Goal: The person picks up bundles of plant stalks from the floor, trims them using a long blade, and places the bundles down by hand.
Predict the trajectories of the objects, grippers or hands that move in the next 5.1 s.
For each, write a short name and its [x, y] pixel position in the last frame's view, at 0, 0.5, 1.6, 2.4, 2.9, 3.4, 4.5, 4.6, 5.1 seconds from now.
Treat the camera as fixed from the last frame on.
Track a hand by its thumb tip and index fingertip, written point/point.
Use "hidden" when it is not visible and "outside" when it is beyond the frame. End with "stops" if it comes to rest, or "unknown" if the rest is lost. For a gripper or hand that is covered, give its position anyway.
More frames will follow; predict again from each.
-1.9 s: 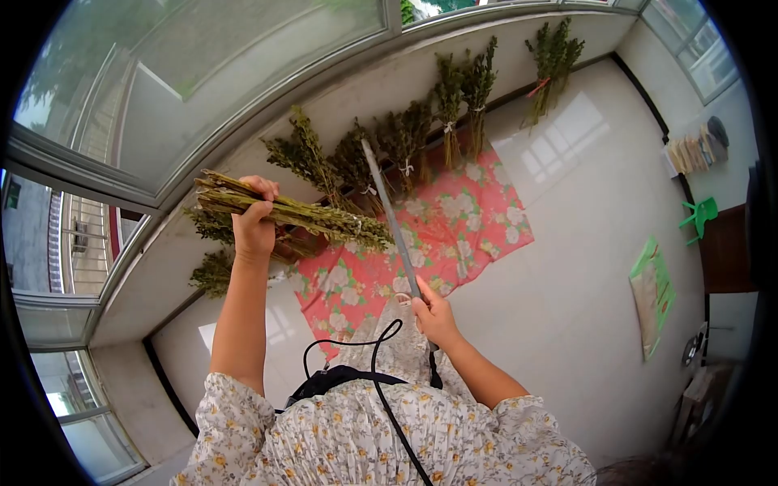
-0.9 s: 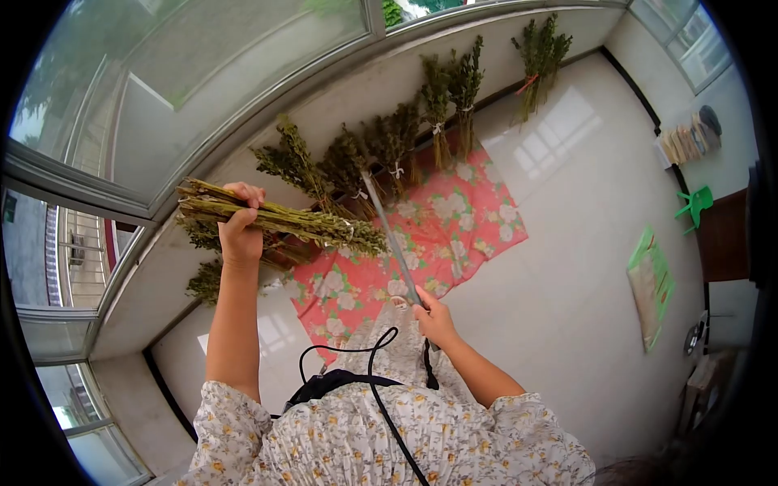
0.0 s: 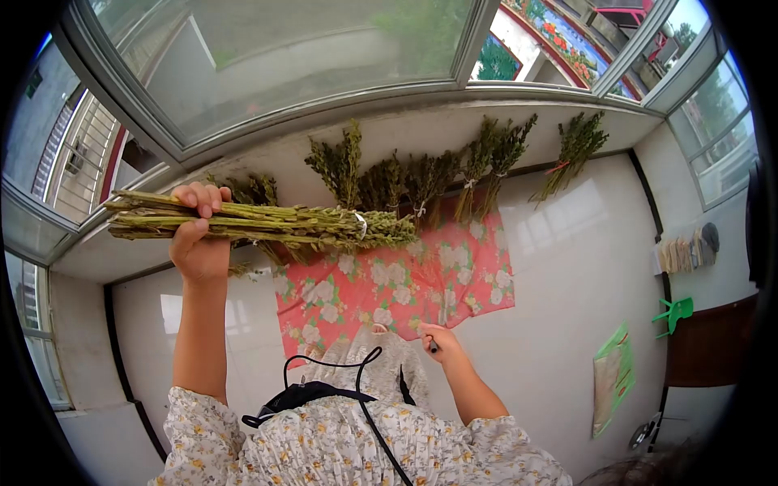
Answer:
stalk bundle with white tie: [274, 224] [240, 274] [207, 268] [198, 295] [201, 272] [205, 240] [205, 227] stops
long grey metal blade: [432, 340] [309, 227] hidden [254, 274] [339, 297] [316, 284] [338, 295] [344, 296] [373, 302]
left hand: [202, 226]/[191, 203] [100, 303]/[93, 286] [126, 321]/[121, 255] [166, 286]/[156, 282] [181, 256]/[175, 257] [187, 215]/[181, 215] [181, 207]/[166, 205] [182, 217]/[171, 216] [302, 177]/[290, 171]
right hand: [427, 326]/[424, 319] [357, 266]/[323, 259] [222, 325]/[223, 303] [290, 329]/[283, 304] [362, 351]/[360, 331] [318, 342]/[325, 326] [333, 344]/[343, 330] [337, 347]/[347, 333] [365, 355]/[377, 340]

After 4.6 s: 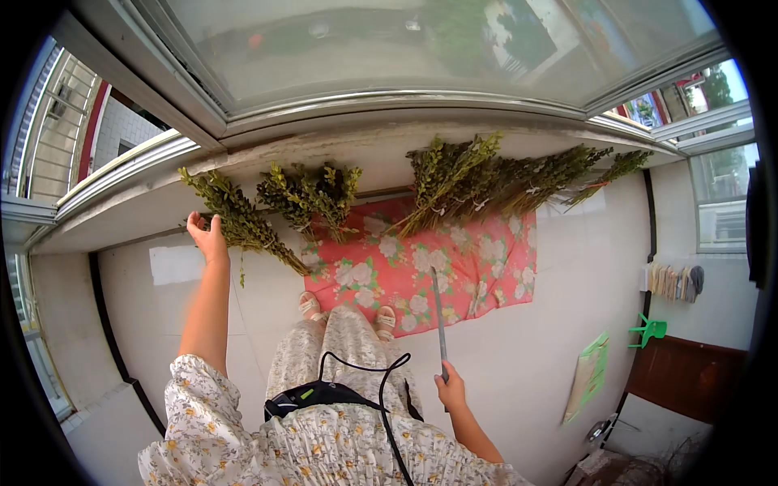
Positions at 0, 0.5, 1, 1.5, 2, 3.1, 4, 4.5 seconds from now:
stalk bundle with red tie: [440, 185] [440, 185] [438, 178] [426, 195] [414, 227] [517, 280] [447, 276] [485, 229]
long grey metal blade: [440, 323] [461, 326] [496, 245] [478, 269] [481, 292] [592, 278] [546, 282] [457, 347]
left hand: [215, 217]/[194, 212] [419, 187]/[392, 169] [437, 171]/[399, 156] [452, 200]/[418, 164] [424, 233]/[418, 226] [410, 321]/[413, 334] [402, 289]/[405, 264] [548, 268]/[538, 244]
right hand: [436, 379]/[444, 363] [455, 380]/[465, 364] [498, 305]/[506, 290] [489, 333]/[498, 311] [483, 368]/[491, 347] [580, 319]/[571, 310] [549, 330]/[535, 318] [458, 384]/[460, 365]

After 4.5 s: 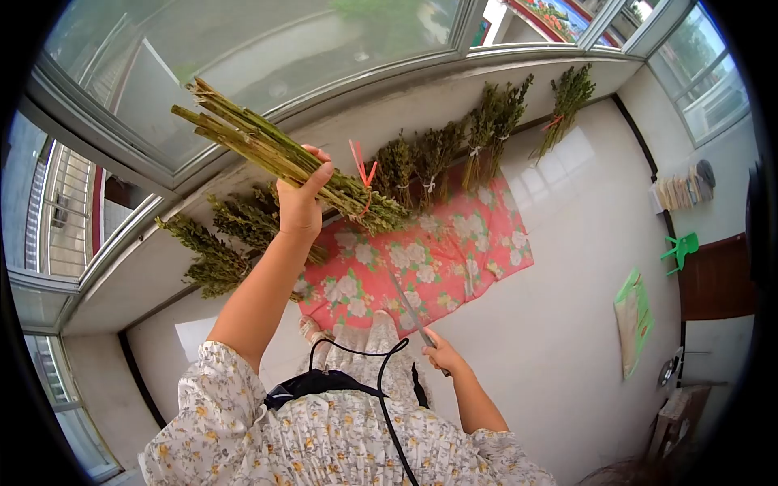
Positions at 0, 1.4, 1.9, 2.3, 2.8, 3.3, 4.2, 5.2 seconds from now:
stalk bundle with red tie: [310, 170] [416, 191] [414, 199] stops
long grey metal blade: [411, 312] [444, 263] [459, 247] [435, 251] [456, 249] [422, 256] [432, 274] [430, 277]
left hand: [328, 165]/[311, 151] [437, 198]/[424, 181] [424, 189]/[412, 172] [422, 193]/[411, 176] [419, 194]/[407, 175] [414, 193]/[401, 176] [410, 180]/[395, 165] [410, 182]/[397, 168]
right hand: [422, 350]/[424, 332] [444, 344]/[448, 321] [456, 331]/[460, 309] [444, 339]/[450, 315] [449, 336]/[456, 314] [441, 339]/[446, 315] stops

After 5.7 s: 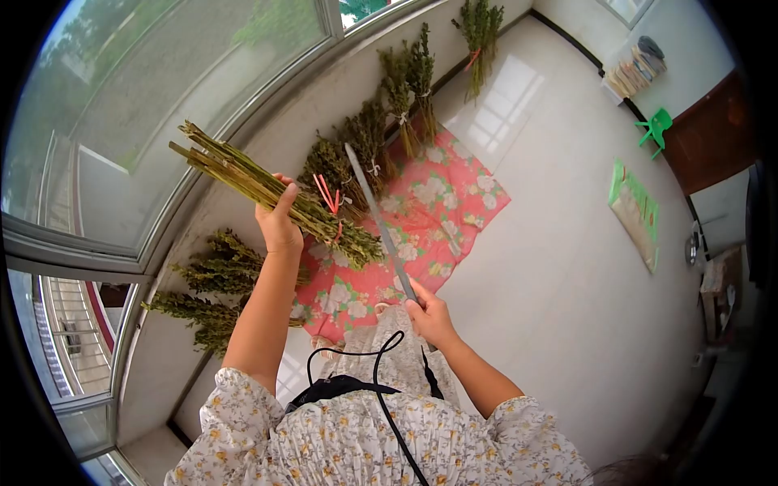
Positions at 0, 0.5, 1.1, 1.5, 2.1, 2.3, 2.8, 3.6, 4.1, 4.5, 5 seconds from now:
stalk bundle with red tie: [292, 204] [287, 203] [287, 203] [289, 201] [291, 197] [315, 204] [307, 233] [305, 225] stops
long grey metal blade: [382, 227] [393, 236] [392, 248] [378, 250] [336, 137] [323, 125] [315, 185] [336, 250] [334, 251] [333, 248] [357, 229]
right hand: [407, 303]/[407, 282] [409, 307]/[410, 289] [407, 311]/[407, 290] [402, 312]/[402, 293] [324, 247]/[338, 201] [325, 232]/[326, 207] [356, 258]/[343, 227] [382, 318]/[379, 292] [378, 321]/[375, 296] [382, 313]/[382, 287] [385, 313]/[385, 287]

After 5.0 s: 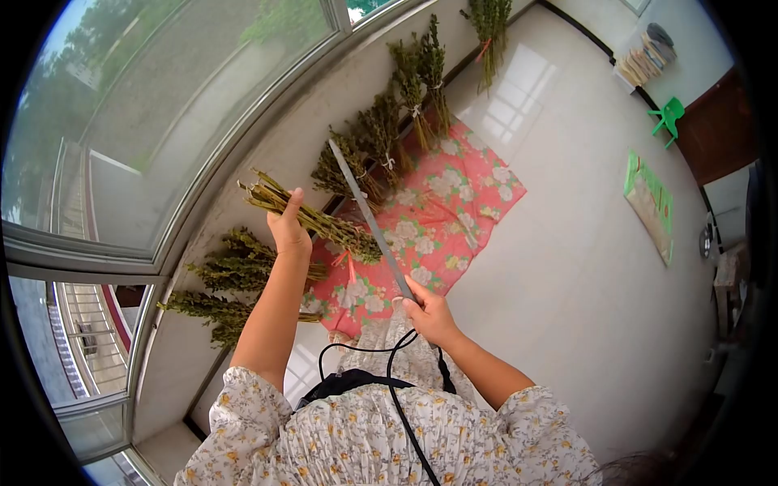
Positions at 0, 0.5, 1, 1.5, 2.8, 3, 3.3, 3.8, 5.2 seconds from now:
long grey metal blade: [373, 225] [350, 247] [388, 216] [366, 244] [382, 232] [385, 232] [365, 253] [411, 232] [399, 245]
left hand: [300, 189]/[290, 195] [295, 189]/[286, 196] [280, 197]/[273, 203] [274, 186]/[266, 191] [273, 189]/[263, 192] [271, 188]/[263, 193] [275, 189]/[264, 192] [267, 182]/[262, 187] [277, 191]/[267, 195]
right hand: [402, 309]/[402, 283] [398, 317]/[394, 292] [418, 296]/[417, 273] [403, 311]/[403, 292] [414, 305]/[414, 285] [413, 305]/[412, 284] [406, 317]/[402, 295] [422, 295]/[432, 277] [419, 304]/[423, 285]

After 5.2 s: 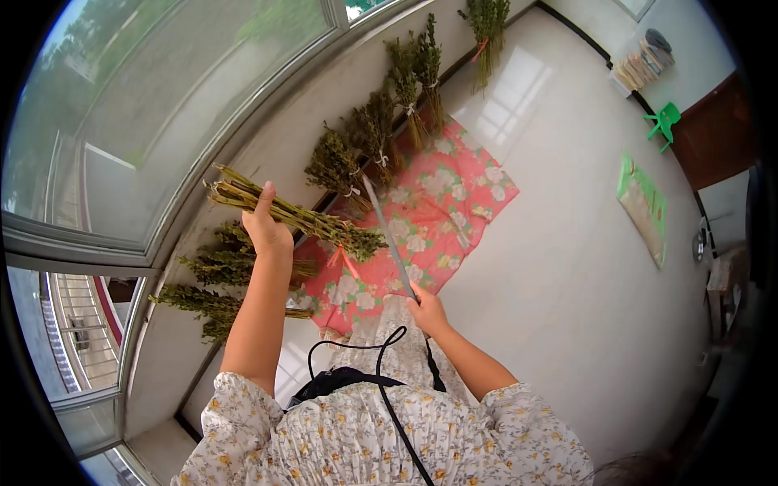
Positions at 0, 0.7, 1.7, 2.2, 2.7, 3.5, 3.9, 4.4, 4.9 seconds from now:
stalk bundle with red tie: [304, 220] [304, 219] [335, 228] [307, 230] [317, 225] [309, 213] [312, 216] [308, 215] [305, 212]
long grey metal blade: [390, 241] [378, 252] [305, 150] [409, 188] [381, 210] [372, 244] [370, 250] [444, 216] [380, 250]
left hand: [269, 183]/[260, 187] [276, 184]/[265, 185] [323, 248]/[312, 173] [296, 208]/[286, 201] [302, 196]/[291, 192] [286, 190]/[271, 186] [281, 188]/[266, 187] [268, 188]/[254, 185] [269, 187]/[253, 185]
right hand: [410, 300]/[413, 281] [403, 306]/[404, 287] [350, 247]/[346, 221] [422, 274]/[430, 246] [405, 301]/[406, 276] [406, 315]/[406, 290] [408, 314]/[406, 291] [429, 286]/[437, 267] [408, 312]/[409, 292]

